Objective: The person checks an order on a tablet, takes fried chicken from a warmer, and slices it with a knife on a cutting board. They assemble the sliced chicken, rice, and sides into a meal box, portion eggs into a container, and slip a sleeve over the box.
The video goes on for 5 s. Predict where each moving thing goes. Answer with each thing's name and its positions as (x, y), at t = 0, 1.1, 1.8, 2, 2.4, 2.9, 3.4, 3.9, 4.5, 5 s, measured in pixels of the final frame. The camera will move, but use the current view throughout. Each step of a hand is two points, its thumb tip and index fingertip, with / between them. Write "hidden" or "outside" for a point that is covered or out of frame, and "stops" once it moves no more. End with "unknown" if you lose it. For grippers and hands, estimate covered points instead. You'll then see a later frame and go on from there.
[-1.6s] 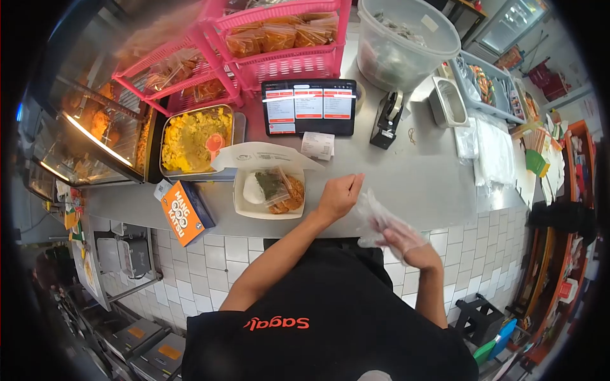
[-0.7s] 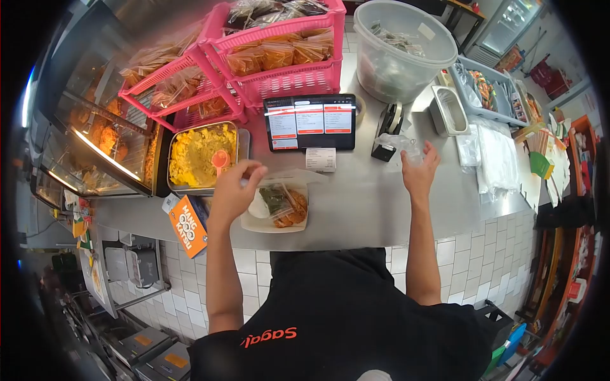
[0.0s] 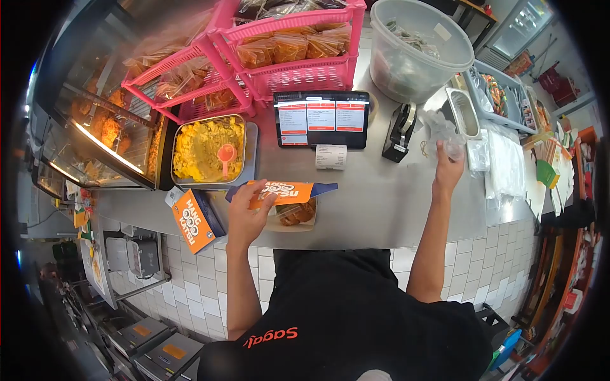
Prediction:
clear plastic glove: (444, 134) (282, 136) (288, 150) stops
left hand: (274, 197)/(264, 183) (310, 220)/(294, 202) (267, 212)/(259, 200) (216, 195)/(209, 187) (53, 145)/(50, 135) unknown
right hand: (440, 143)/(450, 141) (303, 140)/(312, 120) (339, 134)/(339, 129) (409, 155)/(414, 155) (402, 195)/(406, 188) (343, 218)/(351, 216) (282, 221)/(296, 221) (280, 223)/(293, 223) (274, 224)/(287, 228) (275, 222)/(281, 223)

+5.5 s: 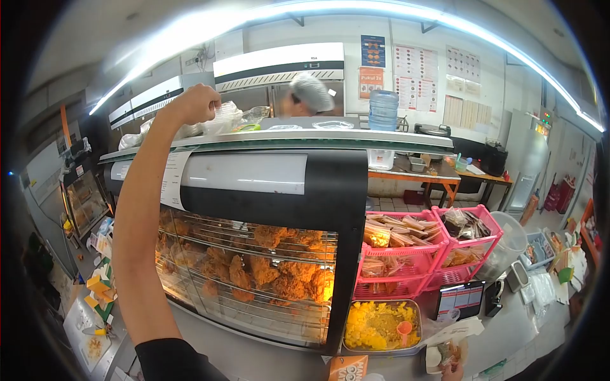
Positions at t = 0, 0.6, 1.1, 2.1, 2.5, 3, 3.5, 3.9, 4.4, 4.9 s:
small clear plastic container: hidden hidden hidden hidden (211, 92) (196, 68) (266, 267) (282, 313) (354, 354) (425, 358)
clear plastic lid: (333, 125) (333, 125) (333, 125) (333, 125) (333, 125) (333, 125) (330, 124) (338, 83) (527, 260) (505, 316)
left hand: (208, 109)/(214, 108) (208, 115)/(208, 112) (212, 104)/(210, 104) (210, 105)/(207, 104) (212, 93)/(207, 93) (195, 76)/(193, 69) (262, 297)/(256, 289) (280, 334)/(277, 327) (356, 370)/(344, 368) (434, 366)/(411, 356)
right hand: (448, 363)/(452, 362) (449, 364)/(451, 363) (450, 364)/(452, 363) (488, 304)/(489, 304) (482, 298)/(481, 301) (495, 273)/(496, 272) (326, 121)/(349, 113) (343, 84)/(344, 84) (525, 266)/(532, 257) (499, 321)/(501, 317)

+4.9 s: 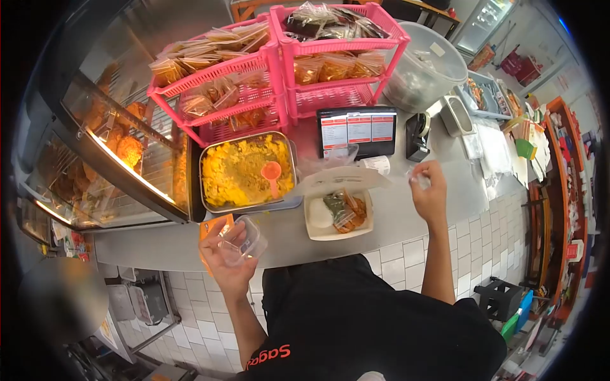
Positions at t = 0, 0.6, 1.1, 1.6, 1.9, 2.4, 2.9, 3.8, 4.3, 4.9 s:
small clear plastic container: (241, 241) (237, 230) (226, 238) (260, 236) (268, 230) (268, 224) stops
clear plastic lid: (418, 178) (394, 182) hidden hidden hidden hidden hidden hidden hidden hidden
orange plastic scoop: (272, 171) (272, 171) (265, 170) (253, 166) (222, 180) (240, 188) (249, 179) (233, 146) (229, 169) (232, 175)
left hand: (255, 258)/(218, 235) (250, 245)/(214, 224) (235, 256)/(210, 225) (264, 246)/(251, 217) (270, 238)/(257, 213) (270, 229)/(255, 211) stops
right hand: (409, 182)/(411, 177) (394, 159)/(398, 153) (265, 181)/(266, 166) (253, 162)/(253, 159) (228, 169)/(230, 165) (243, 182)/(247, 176) (252, 173)/(256, 167) (237, 151)/(239, 148) (232, 164)/(233, 161) (231, 165)/(235, 166)

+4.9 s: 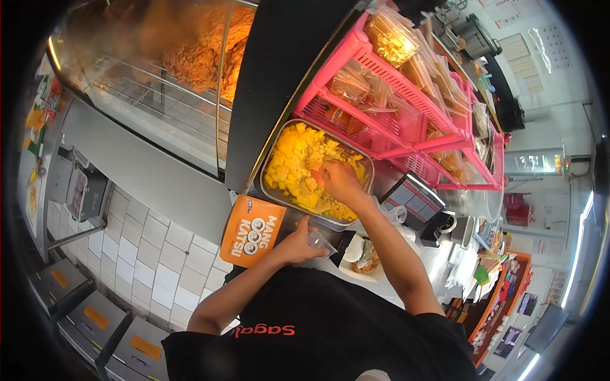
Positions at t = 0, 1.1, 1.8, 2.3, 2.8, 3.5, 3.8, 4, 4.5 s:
small clear plastic container: (320, 241) (323, 237) (326, 237) (334, 240) (335, 241) (330, 223) (347, 221) (351, 225) (354, 236)
orange plastic scoop: (318, 175) (315, 174) (335, 202) (334, 210) (339, 212) (361, 190) (348, 200) (352, 206) (355, 212)
left hand: (328, 254)/(306, 216) (328, 246)/(309, 216) (332, 246)/(312, 219) (342, 244)/(316, 219) (343, 245)/(315, 218) (333, 244)/(321, 198) (348, 243)/(334, 186) (352, 250)/(347, 198) (353, 263)/(349, 210)
right hand: (326, 168)/(328, 170) (335, 190)/(322, 183) (353, 216)/(343, 214) (348, 220)/(341, 219) (355, 215)/(349, 213) (390, 197)/(384, 194) (379, 244)/(374, 234) (379, 259)/(377, 252) (392, 267)/(391, 268)

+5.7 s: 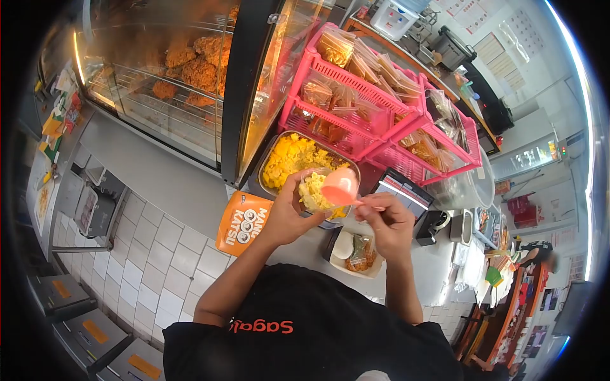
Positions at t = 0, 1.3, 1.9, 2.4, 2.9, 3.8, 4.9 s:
small clear plastic container: (319, 192) (383, 267) (422, 289) (411, 291) (377, 281) (399, 274) (408, 268)
clear plastic lid: hidden (406, 259) (428, 288) (412, 290) (378, 279) (400, 273) (409, 267)
orange plastic scoop: (340, 188) (319, 174) stops
left hand: (328, 216)/(317, 171) (392, 286)/(390, 250) (420, 304)/(427, 272) (413, 305)/(419, 274) (383, 268)/(382, 263) (414, 241)/(413, 222) (353, 258)/(338, 245)
right hand: (364, 208)/(364, 202) (400, 265)/(415, 248) (431, 306)/(440, 281) (419, 307)/(425, 283) (388, 284)/(389, 263) (415, 262)/(414, 265) (383, 265)/(388, 254)

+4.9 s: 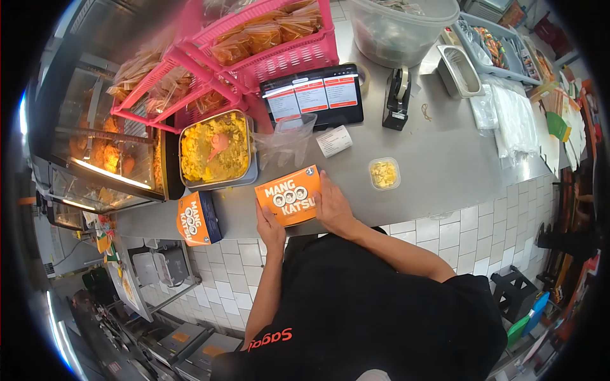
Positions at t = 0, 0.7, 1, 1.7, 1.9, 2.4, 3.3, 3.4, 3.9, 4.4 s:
left hand: (269, 205)/(257, 197) (247, 199)/(251, 202) (247, 200)/(254, 199) (254, 198)/(263, 201) (256, 198)/(259, 203) (258, 199)/(258, 198) (281, 228)/(285, 194) (281, 230)/(285, 200) (272, 230)/(264, 212) (270, 229)/(265, 216)
right hand: (315, 194)/(324, 175) (306, 191)/(320, 191) (310, 192)/(321, 190) (317, 181)/(323, 185) (317, 184)/(321, 187) (319, 186)/(322, 182) (312, 219)/(299, 193) (312, 221)/(301, 198) (319, 220)/(314, 199) (327, 214)/(320, 202)

